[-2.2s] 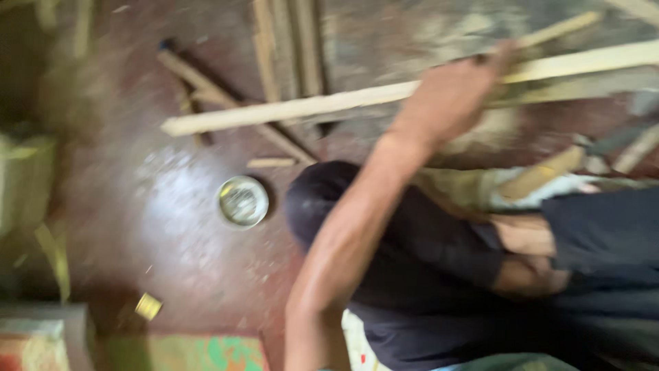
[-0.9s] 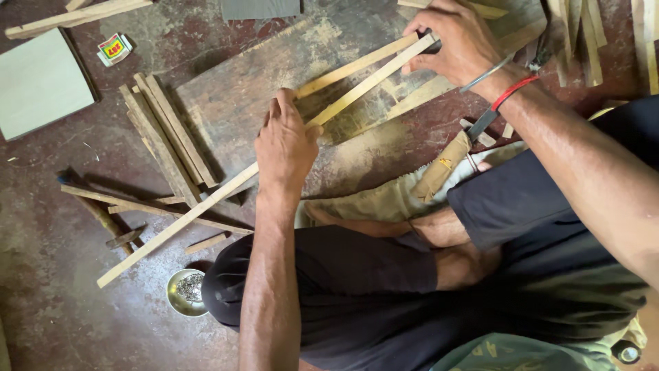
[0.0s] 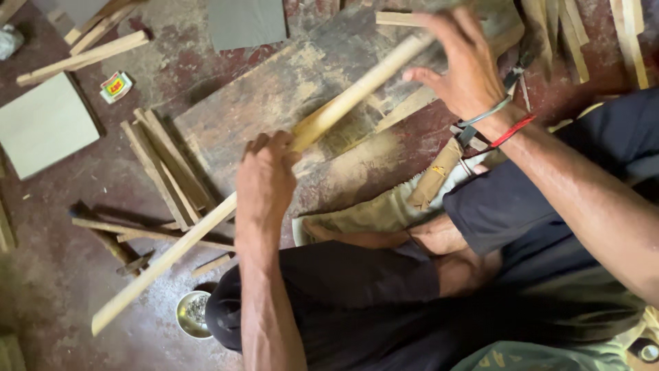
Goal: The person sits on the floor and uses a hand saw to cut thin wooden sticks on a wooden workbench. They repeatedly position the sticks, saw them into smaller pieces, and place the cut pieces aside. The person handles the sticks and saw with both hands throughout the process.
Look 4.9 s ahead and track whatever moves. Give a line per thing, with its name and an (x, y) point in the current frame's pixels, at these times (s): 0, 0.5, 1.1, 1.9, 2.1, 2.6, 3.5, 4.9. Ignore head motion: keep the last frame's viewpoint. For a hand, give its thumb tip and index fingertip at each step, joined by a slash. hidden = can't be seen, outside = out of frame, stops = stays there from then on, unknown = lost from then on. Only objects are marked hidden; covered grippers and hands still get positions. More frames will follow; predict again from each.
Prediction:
long thin wooden stick: (257, 180) (266, 125) (246, 162) (220, 200) (216, 210) (215, 215) (212, 214) (233, 197)
short wooden stick: (321, 117) (341, 104) (341, 88) (357, 107) stops
hand saw with wooden handle: (464, 137) (464, 137) (464, 137) (476, 125) (481, 128) (516, 166) (386, 141) (381, 123)
left hand: (287, 150)/(289, 141) (263, 136)/(260, 121) (268, 143)/(265, 132) (256, 174)/(243, 158) (285, 162)/(262, 132) (327, 124)/(326, 108) (333, 121)/(320, 123) (342, 123)/(328, 121)
right hand: (406, 75)/(420, 24) (378, 60)/(344, 52) (344, 110)/(347, 97) (430, 156)/(453, 130) (445, 153)/(473, 114) (516, 201)/(497, 176) (404, 165)/(398, 152) (391, 150)/(394, 156)

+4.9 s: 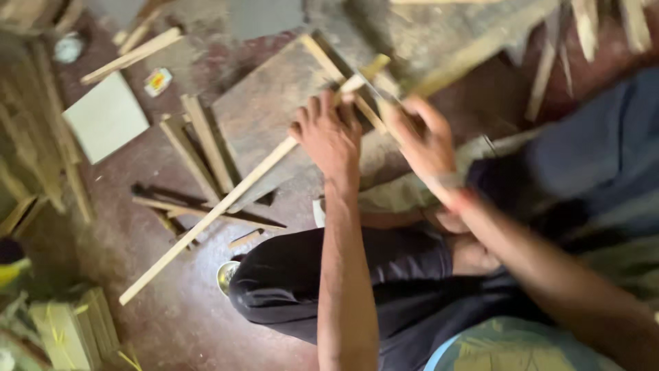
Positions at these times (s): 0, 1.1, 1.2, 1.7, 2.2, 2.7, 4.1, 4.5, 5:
long thin wooden stick: (255, 176) (250, 172) (252, 185) (242, 184) (237, 179) (247, 186) (268, 171) stops
hand saw with wooden handle: (379, 97) (359, 69) (387, 108) (370, 106) (380, 92) (401, 114) (389, 115) (423, 122) (480, 60)
left hand: (346, 101)/(335, 100) (343, 90)/(333, 90) (341, 84)/(330, 89) (340, 92)/(329, 97) (340, 92)/(326, 92) (342, 90)/(327, 97) (347, 99)/(330, 97) (348, 100)/(332, 103) (351, 95)/(334, 98)
right hand: (394, 122)/(400, 127) (383, 106)/(390, 113) (387, 106)/(391, 113) (390, 124)/(398, 117) (394, 125)/(397, 126) (411, 152)/(421, 138) (405, 143)/(404, 130) (460, 145)/(419, 161) (438, 120)/(442, 74)

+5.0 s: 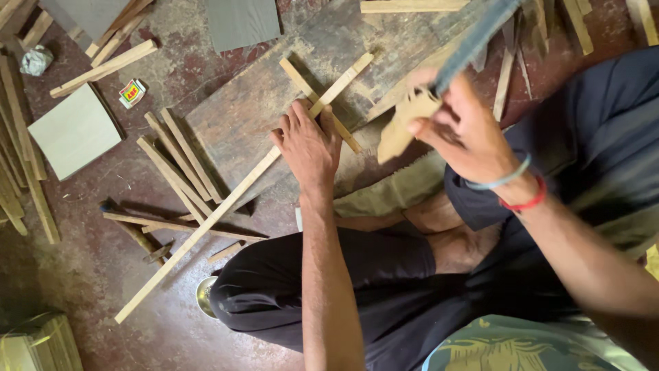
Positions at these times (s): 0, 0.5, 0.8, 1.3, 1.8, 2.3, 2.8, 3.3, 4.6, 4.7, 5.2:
long thin wooden stick: (244, 185) (247, 182) (245, 182) (243, 181) (242, 180) (240, 179) (242, 177) (240, 172) (239, 165) (239, 164) (238, 175)
hand saw with wooden handle: (449, 72) (423, 132) (412, 129) (378, 101) (365, 87) (368, 98) (363, 85) (366, 89) (373, 89) (346, 59) (384, 105)
left hand: (326, 106)/(309, 108) (330, 110)/(309, 105) (321, 110)/(308, 105) (325, 102)/(309, 106) (321, 100)/(312, 108) (318, 98)/(309, 95) (324, 102)/(314, 101) (312, 93)/(302, 95) (287, 85)/(289, 93) (290, 88)/(290, 90) (281, 87)/(282, 92)
right hand: (412, 130)/(415, 86) (437, 171)/(418, 149) (430, 151)/(415, 157) (396, 122)/(394, 114) (382, 106)/(385, 109) (375, 107)/(385, 119) (372, 99)/(376, 105) (376, 99)/(381, 108) (377, 94)/(380, 96) (371, 86)/(376, 89) (379, 98)/(385, 103)

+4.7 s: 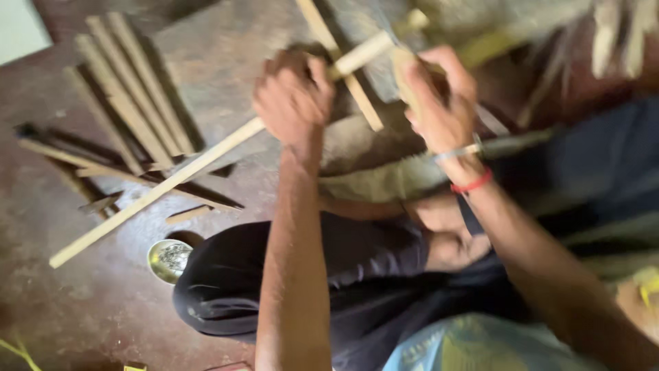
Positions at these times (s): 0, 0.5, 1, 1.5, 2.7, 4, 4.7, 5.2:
long thin wooden stick: (239, 136) (234, 147) (244, 129) (255, 126) (245, 156) (258, 163) (261, 159) (252, 164)
hand saw with wooden handle: (394, 43) (424, 110) (400, 28) (433, 80) (425, 110) (433, 130) (416, 86) (424, 125)
left hand: (316, 59)/(314, 60) (306, 55)/(304, 60) (318, 57)/(313, 67) (313, 54)/(303, 58) (309, 66)/(304, 72) (314, 85)/(310, 89) (308, 78)/(291, 82) (313, 84)/(309, 91)
right hand: (415, 83)/(418, 87) (422, 102)/(425, 107) (434, 89)/(440, 91) (427, 91)/(430, 97) (412, 91)/(421, 93) (410, 100)/(415, 104) (424, 114)/(430, 121) (420, 129)/(427, 134)

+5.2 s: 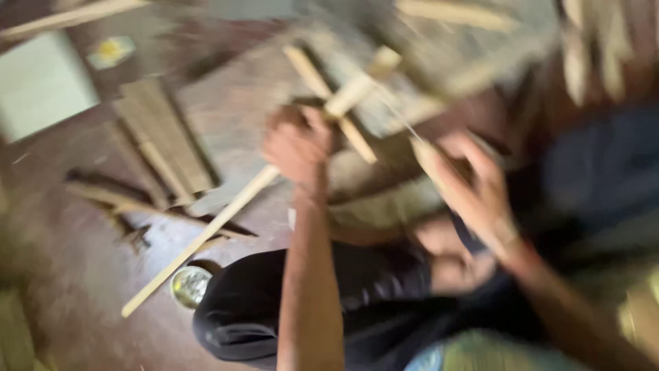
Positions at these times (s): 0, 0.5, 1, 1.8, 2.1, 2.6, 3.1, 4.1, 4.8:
long thin wooden stick: (261, 180) (263, 184) (263, 185) (262, 173) (258, 171) (276, 172) (260, 172) (263, 187) (267, 201)
hand saw with wooden handle: (412, 132) (377, 91) (410, 140) (377, 80) (368, 70) (427, 136) (381, 95) (390, 117) (403, 153)
left hand: (312, 105)/(309, 111) (304, 108)/(296, 116) (302, 112)/(302, 117) (308, 107)/(308, 120) (307, 106)/(305, 113) (317, 108)/(313, 115) (300, 108)/(297, 114) (306, 114)/(306, 128) (310, 124)/(310, 132)
right hand: (409, 136)/(416, 140) (407, 125)/(414, 132) (395, 117)/(399, 128) (403, 111)/(409, 121) (405, 118)/(412, 121) (414, 122)/(418, 135) (402, 120)/(408, 128) (411, 148)/(412, 143) (411, 159)/(421, 160)

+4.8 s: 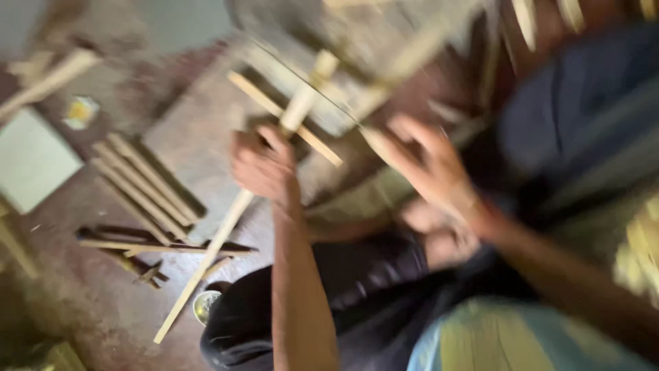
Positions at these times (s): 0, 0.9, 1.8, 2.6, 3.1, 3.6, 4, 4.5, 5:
long thin wooden stick: (244, 197) (256, 177) (264, 189) (249, 179) (267, 195) (254, 189) (275, 186) (240, 190) (268, 202)
hand saw with wooden handle: (356, 123) (323, 70) (345, 89) (348, 96) (345, 96) (372, 119) (407, 144) (319, 85) (376, 133)
left hand: (266, 116)/(270, 123) (273, 113)/(282, 124) (283, 120)/(289, 122) (268, 111)/(272, 120) (281, 126)/(284, 131) (271, 120)/(276, 120) (292, 120)/(293, 121) (258, 130)/(262, 141) (278, 132)/(281, 138)
right hand: (365, 127)/(377, 125) (353, 100)/(363, 94) (370, 110)/(379, 112) (367, 121)/(379, 123) (367, 116)/(382, 123) (349, 105)/(355, 103) (370, 116)/(374, 113) (372, 127)/(379, 121) (369, 131)/(373, 130)

